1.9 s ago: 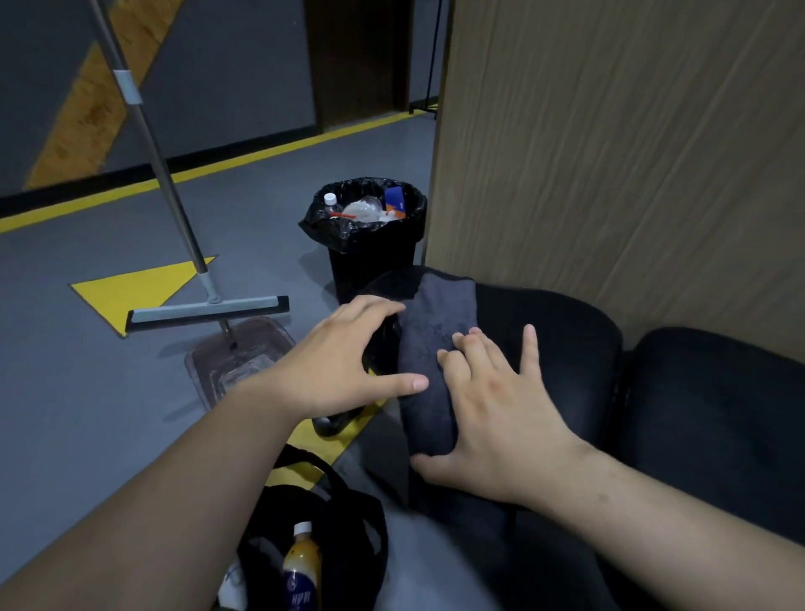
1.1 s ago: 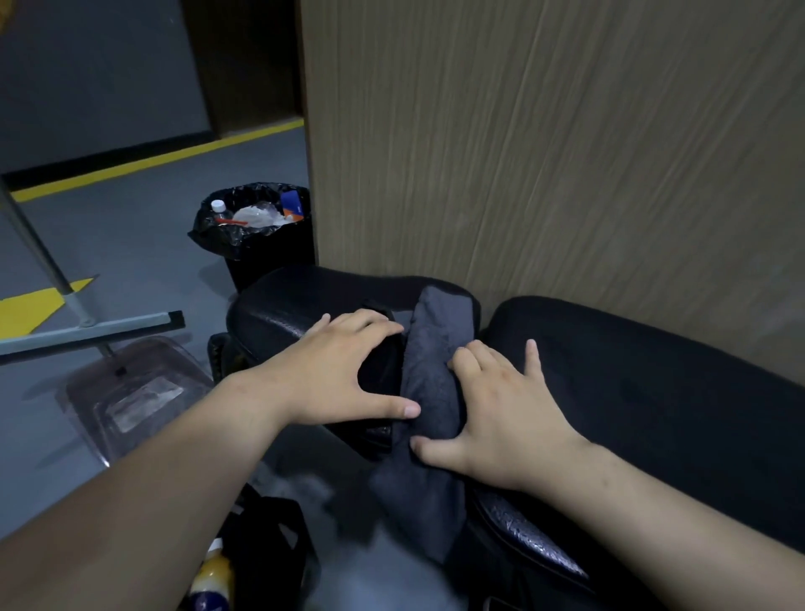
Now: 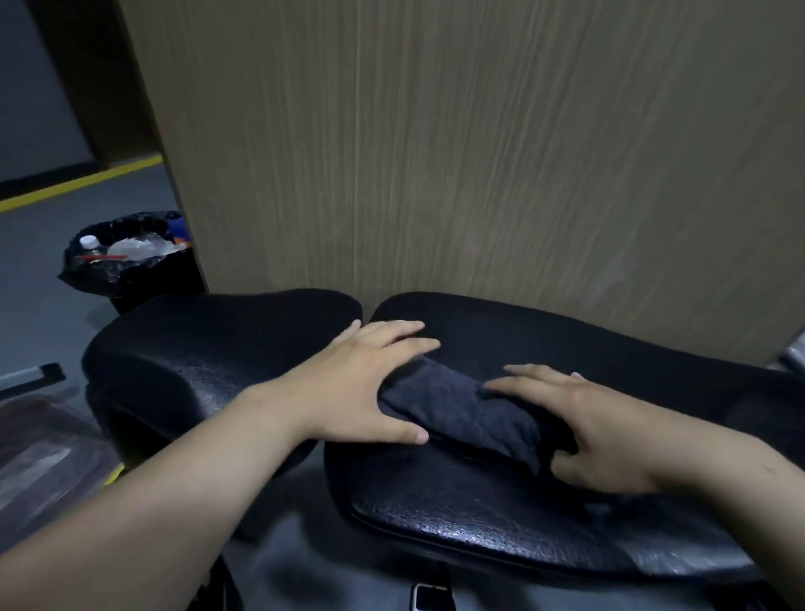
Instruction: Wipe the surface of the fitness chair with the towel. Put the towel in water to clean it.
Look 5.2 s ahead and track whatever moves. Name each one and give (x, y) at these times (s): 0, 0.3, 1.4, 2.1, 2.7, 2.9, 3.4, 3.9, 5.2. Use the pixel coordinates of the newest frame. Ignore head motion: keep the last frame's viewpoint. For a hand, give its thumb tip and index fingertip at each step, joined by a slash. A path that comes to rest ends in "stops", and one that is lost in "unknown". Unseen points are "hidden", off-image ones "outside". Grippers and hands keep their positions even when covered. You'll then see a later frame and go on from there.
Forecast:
dark gray towel: (472, 411) (517, 409) (301, 322) (226, 317) (218, 316) (218, 316) hidden hidden hidden
left hand: (427, 434)/(440, 334) (480, 437)/(487, 353) (249, 322)/(274, 295) (158, 321)/(186, 294) (374, 357)/(369, 308) (526, 430)/(514, 351) outside outside outside
right hand: (552, 457)/(481, 380) (578, 432)/(570, 363) (333, 339)/(336, 303) (247, 335)/(263, 303) (437, 398)/(448, 318) (588, 481)/(577, 371) outside unknown

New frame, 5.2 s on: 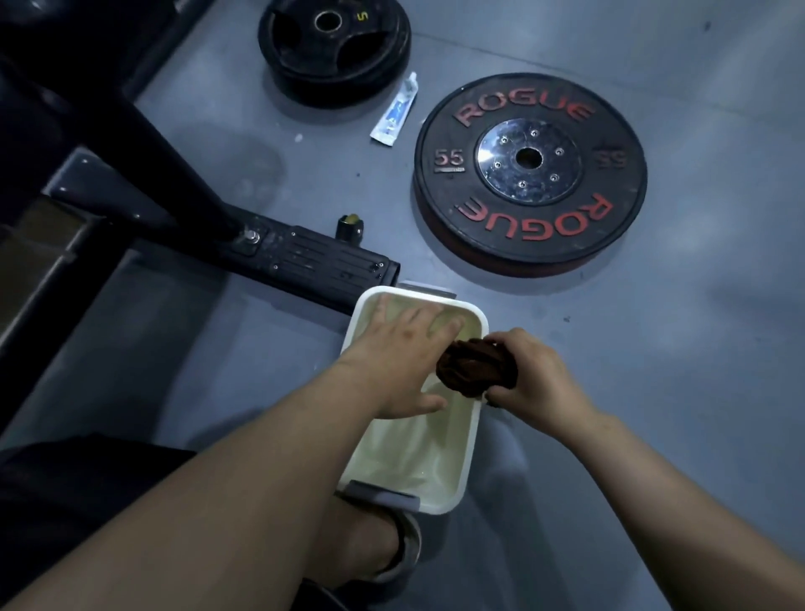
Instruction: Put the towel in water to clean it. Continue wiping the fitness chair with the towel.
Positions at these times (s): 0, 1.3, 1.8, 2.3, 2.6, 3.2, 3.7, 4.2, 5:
brown towel: (478, 367) outside outside outside outside outside outside outside outside
left hand: (449, 394)/(462, 312) outside outside outside outside outside outside outside outside
right hand: (488, 391)/(483, 346) outside outside outside outside outside outside outside outside

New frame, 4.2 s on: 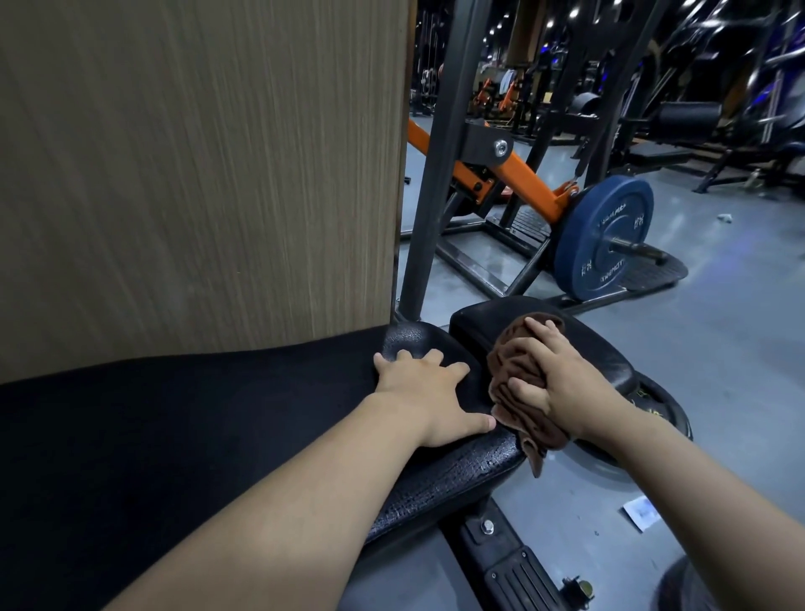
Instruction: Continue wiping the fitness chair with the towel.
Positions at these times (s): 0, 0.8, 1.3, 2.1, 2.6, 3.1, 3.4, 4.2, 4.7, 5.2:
brown towel: (518, 388) (471, 334) (569, 352) (530, 385) (485, 352) (488, 328) (515, 329) (560, 331) (591, 374) (543, 375)
left hand: (498, 418)/(465, 364) (498, 416)/(470, 359) (497, 417)/(469, 358) (498, 420)/(464, 364) (496, 419)/(444, 361) (497, 418)/(447, 359) (497, 419)/(447, 358) (499, 418)/(450, 361) (501, 417)/(450, 359) (474, 411)/(431, 355)
right hand: (507, 384)/(507, 344) (473, 330)/(464, 302) (583, 341)/(556, 333) (515, 388)/(501, 349) (452, 327)/(444, 315) (471, 315)/(473, 297) (511, 310)/(475, 300) (523, 307)/(518, 292) (590, 371)/(581, 349) (527, 397)/(529, 369)

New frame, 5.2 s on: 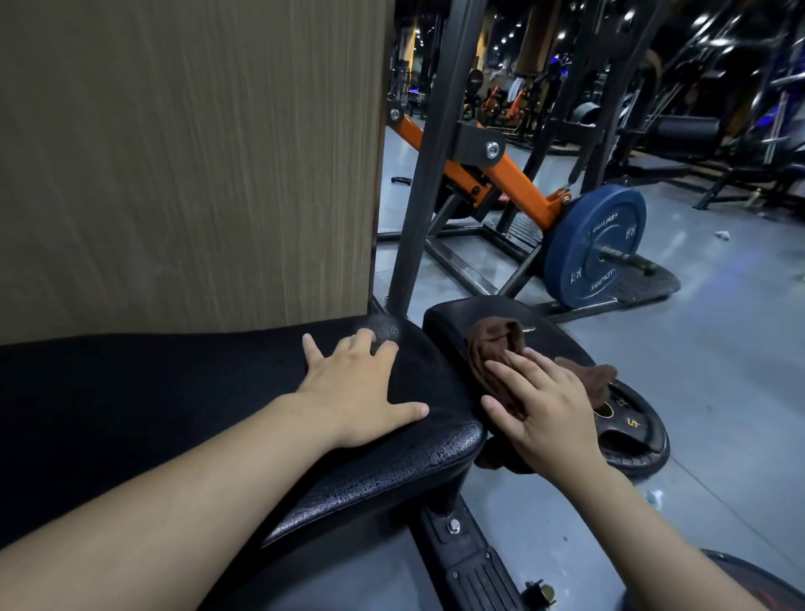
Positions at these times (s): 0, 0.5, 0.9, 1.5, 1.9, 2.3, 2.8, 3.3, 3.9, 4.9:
brown towel: (506, 372) (432, 310) (399, 302) (402, 346) (358, 353) (175, 383) outside outside outside (237, 479)
left hand: (430, 403)/(396, 346) (363, 403)/(338, 350) (211, 417)/(208, 357) (23, 463)/(51, 390) outside outside outside outside outside (24, 553)/(69, 456)
right hand: (488, 393)/(494, 366) (412, 329)/(413, 319) (413, 289)/(413, 311) (377, 353)/(401, 330) (336, 350)/(352, 312) (140, 377)/(167, 324) outside outside outside (227, 514)/(227, 434)

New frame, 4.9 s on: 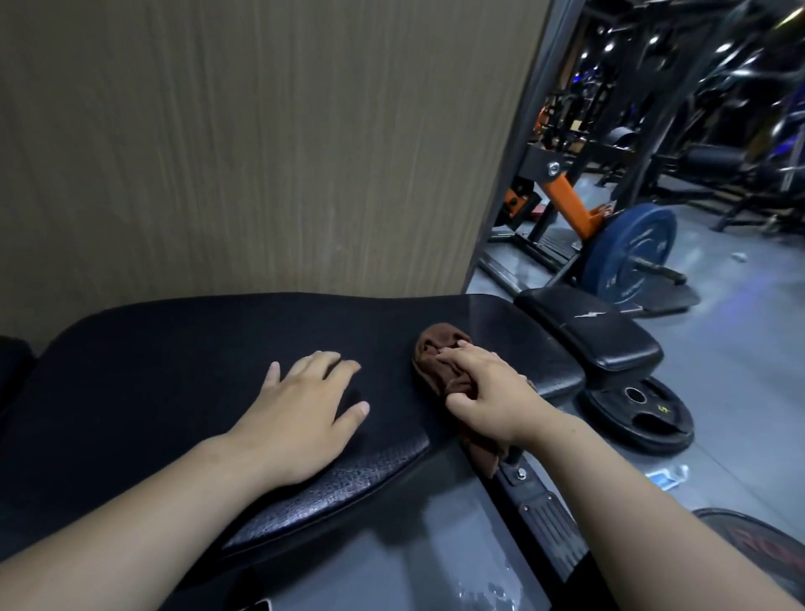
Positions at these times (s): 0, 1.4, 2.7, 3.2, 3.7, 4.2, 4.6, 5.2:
brown towel: (450, 378) (496, 316) (278, 321) (175, 332) (75, 367) (18, 424) (21, 480) outside
left hand: (366, 396)/(358, 354) (304, 349)/(294, 316) (200, 337)/(183, 304) (25, 355)/(13, 322) outside outside outside outside
right hand: (455, 394)/(432, 354) (485, 296)/(485, 294) (249, 296)/(242, 288) (126, 304)/(129, 302) (1, 362)/(23, 368) outside outside outside

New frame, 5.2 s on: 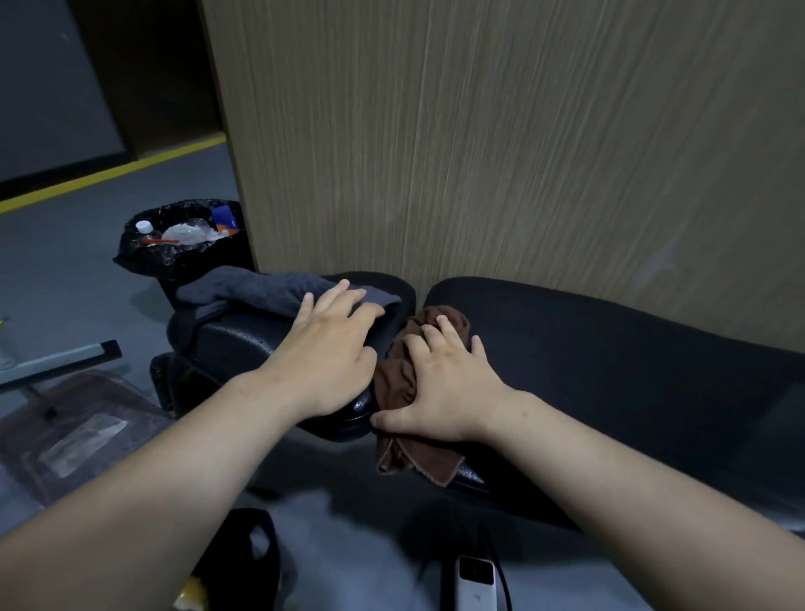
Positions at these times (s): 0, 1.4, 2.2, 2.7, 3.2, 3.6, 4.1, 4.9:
dark gray towel: (274, 291) (274, 291) (274, 291) (274, 291) (274, 291) (274, 291) (274, 291) (311, 302)
brown towel: (413, 391) (732, 491) outside outside outside (725, 444) (592, 396) (559, 390)
left hand: (364, 340)/(383, 297) (707, 525)/(658, 413) (800, 487)/(744, 422) (798, 473)/(731, 416) (666, 415)/(635, 364) (532, 376)/(516, 332) (375, 309)/(381, 272) (333, 312)/(340, 285)
right hand: (372, 418)/(408, 335) (748, 580)/(721, 442) outside outside outside (731, 444)/(675, 348) (591, 386)/(571, 348) (543, 403)/(529, 349)

